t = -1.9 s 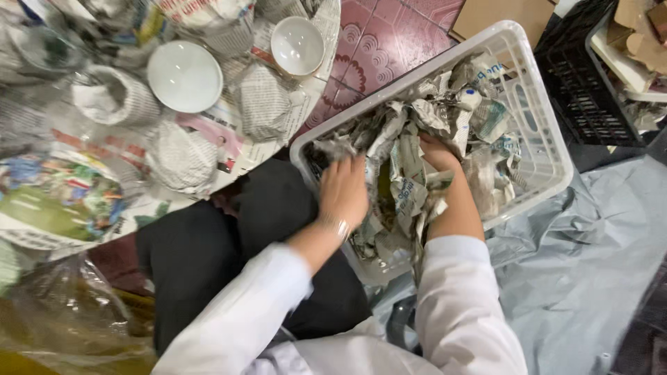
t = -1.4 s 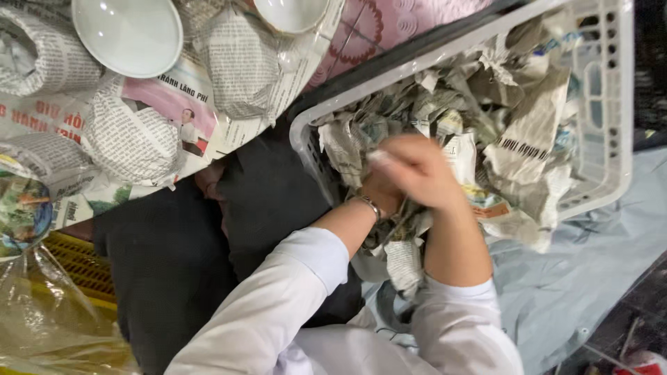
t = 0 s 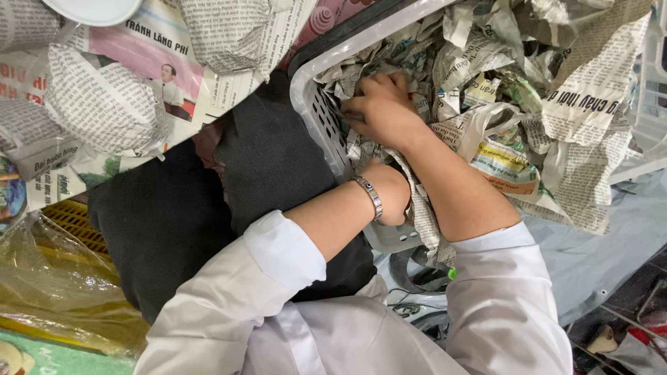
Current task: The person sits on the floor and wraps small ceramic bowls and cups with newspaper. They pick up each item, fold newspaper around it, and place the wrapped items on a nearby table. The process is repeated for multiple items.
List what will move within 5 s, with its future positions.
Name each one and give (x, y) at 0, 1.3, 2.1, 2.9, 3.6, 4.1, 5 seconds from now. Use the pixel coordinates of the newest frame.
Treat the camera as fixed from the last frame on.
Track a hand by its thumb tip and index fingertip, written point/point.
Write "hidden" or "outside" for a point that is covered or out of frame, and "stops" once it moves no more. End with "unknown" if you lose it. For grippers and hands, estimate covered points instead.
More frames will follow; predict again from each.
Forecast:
small newspaper piece with blue print: hidden (452, 38) (462, 79) (496, 45) (462, 35) (430, 102) (174, 256)
left hand: (391, 215)/(385, 209) (437, 85)/(442, 60) (429, 94)/(449, 60) (433, 72)/(430, 40) (419, 61)/(428, 23) (386, 173)/(409, 132) (202, 279)/(163, 248)
right hand: (354, 126)/(344, 111) (510, 112)/(508, 21) (489, 48)/(496, 20) (590, 31)/(575, 6) (473, 64)/outside (463, 60)/(496, 9) (159, 231)/(143, 211)

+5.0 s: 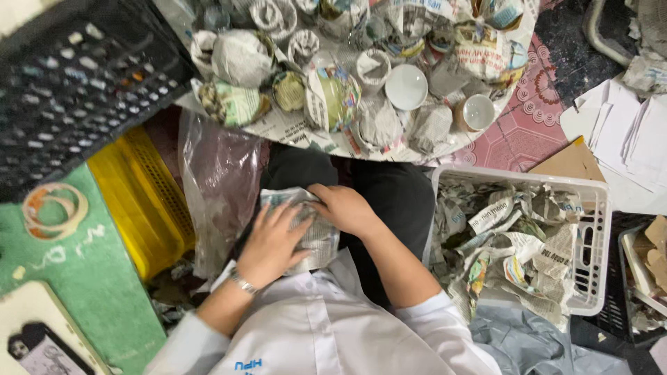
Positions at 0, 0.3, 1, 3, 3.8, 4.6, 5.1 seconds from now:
small newspaper piece with blue print: (304, 227) (316, 218) (324, 217) hidden (312, 199) (298, 203) (301, 199)
small clear glass cup: hidden hidden hidden hidden (380, 248) (299, 232) (313, 227)
left hand: (311, 252)/(310, 217) (321, 250)/(322, 216) (328, 248)/(326, 221) (330, 188)/(331, 160) (314, 226)/(317, 196) (295, 254)/(275, 205) (305, 236)/(313, 224)
right hand: (309, 208)/(308, 192) (373, 89)/(379, 80) outside (420, 141)/(419, 137) (402, 233)/(397, 230) (312, 235)/(312, 222) (318, 249)/(321, 218)

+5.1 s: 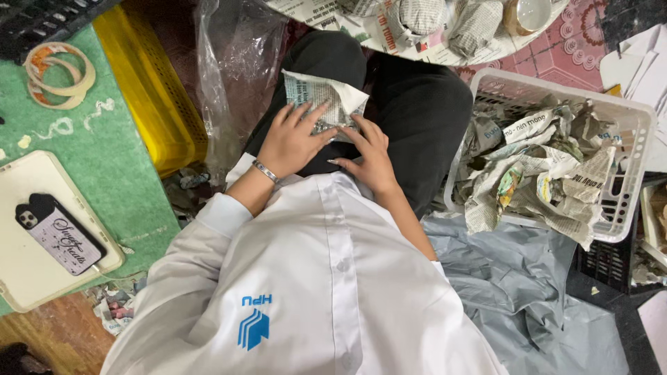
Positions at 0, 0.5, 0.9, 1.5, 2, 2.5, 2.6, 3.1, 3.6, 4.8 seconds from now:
small newspaper piece with blue print: (325, 102) (319, 116) (319, 111) (326, 115) (321, 113) (305, 132) (305, 126) (312, 116) (326, 113) (325, 96)
left hand: (327, 143)/(337, 129) (316, 150)/(319, 134) (313, 137)/(309, 132) (319, 107)/(313, 109) (322, 145)/(330, 124) (304, 153)/(309, 140) (301, 147)/(306, 136) (313, 149)/(317, 126) (317, 113)/(315, 81) (323, 116)/(328, 86)
right hand: (337, 162)/(344, 127) (338, 153)/(336, 136) (339, 130)/(340, 126) (333, 150)/(339, 129) (333, 142)/(335, 127) (322, 161)/(320, 142) (323, 156)/(318, 139) (328, 153)/(325, 131) (325, 119)/(344, 88) (334, 93)/(334, 65)

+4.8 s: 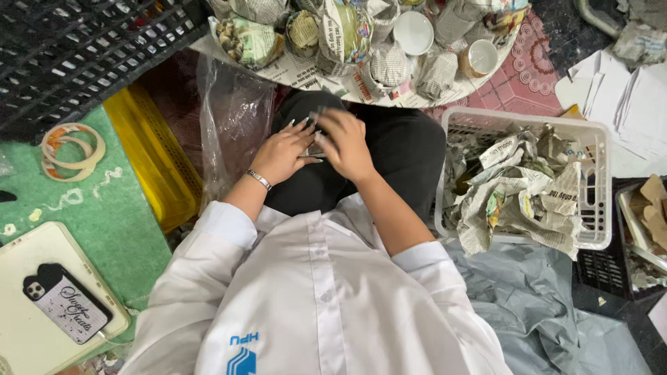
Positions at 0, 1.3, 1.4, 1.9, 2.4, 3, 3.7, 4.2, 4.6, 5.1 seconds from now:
small newspaper piece with blue print: (314, 144) (346, 216) (347, 223) (347, 209) (337, 178) (343, 173) (388, 8) (389, 14) stops
left hand: (314, 160)/(316, 135) (338, 227)/(327, 222) (336, 236)/(326, 232) (343, 206)/(329, 205) (327, 151)/(317, 172) (337, 171)/(332, 165) (341, 155)/(340, 149) (340, 155)/(338, 153) (334, 154)/(333, 151) (329, 171)/(328, 169)
right hand: (322, 140)/(320, 117) (328, 201)/(326, 215) (324, 210)/(328, 221) (338, 171)/(321, 188) (345, 179)/(351, 173) (358, 160)/(354, 165) outside (373, 15)/(399, 0) (425, 144)/(437, 134) (412, 165)/(429, 149)

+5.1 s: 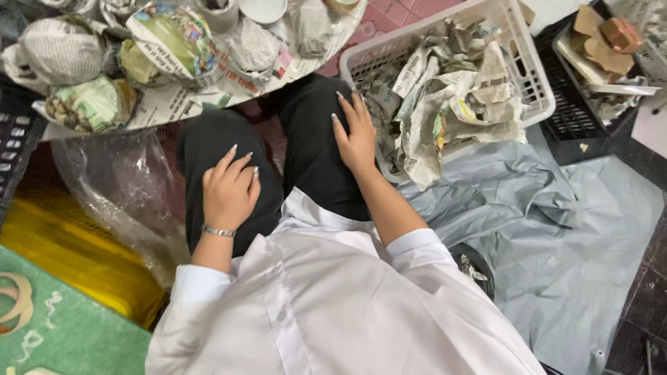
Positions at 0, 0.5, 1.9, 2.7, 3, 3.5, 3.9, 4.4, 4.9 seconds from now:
newspaper scrap with red and yellow print: hidden hidden hidden hidden hidden hidden (459, 44) (459, 44) (430, 82)
pile of crumpled newspaper scraps: (443, 99) (433, 99) (426, 118) (412, 128) (424, 124) (415, 122) (416, 136) (419, 132) (409, 154)
left hand: (254, 171)/(252, 170) (258, 184)/(257, 180) (417, 115)/(420, 97) (401, 144)/(389, 140) (415, 101)/(411, 81) (417, 183)/(428, 159) (423, 140)/(430, 97) (393, 155)/(408, 129) (392, 161)/(403, 130)
right hand: (334, 120)/(342, 96) (393, 118)/(426, 110) (374, 132)/(381, 112) (391, 114)/(400, 103) (395, 131)/(391, 127) (404, 114)/(420, 86) (439, 148)/(438, 132) (428, 108)/(429, 90) (404, 135)/(423, 117)

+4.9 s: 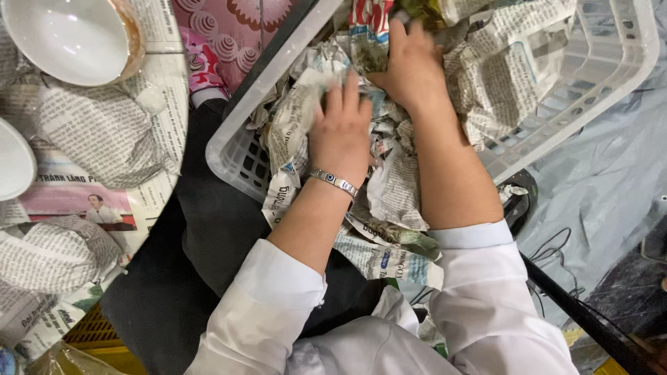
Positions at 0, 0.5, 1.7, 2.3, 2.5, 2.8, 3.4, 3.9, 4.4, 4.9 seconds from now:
newspaper scrap with red and yellow print: (377, 21) (434, 2) outside outside outside hidden hidden hidden hidden hidden
pile of crumpled newspaper scraps: (386, 141) (398, 136) (402, 151) (402, 151) (399, 150) (404, 135) (404, 125) (402, 111) (416, 101) (433, 93)
left hand: (365, 150)/(365, 96) (385, 140)/(363, 88) (334, 51)/(331, 46) (358, 75)/(348, 63) (366, 75)/(347, 69) (371, 142)/(354, 124) (417, 163)/(363, 145) (395, 140)/(387, 107) (408, 140)/(390, 131) (424, 168)/(422, 142)
right hand: (374, 76)/(395, 30) (436, 8)/outside (478, 13)/(482, 6) (487, 11)/outside (397, 72)/(404, 21) (409, 63)/(434, 41) (436, 62)/(441, 33) (394, 60)/outside (379, 96)/(366, 73) (323, 131)/(298, 75)

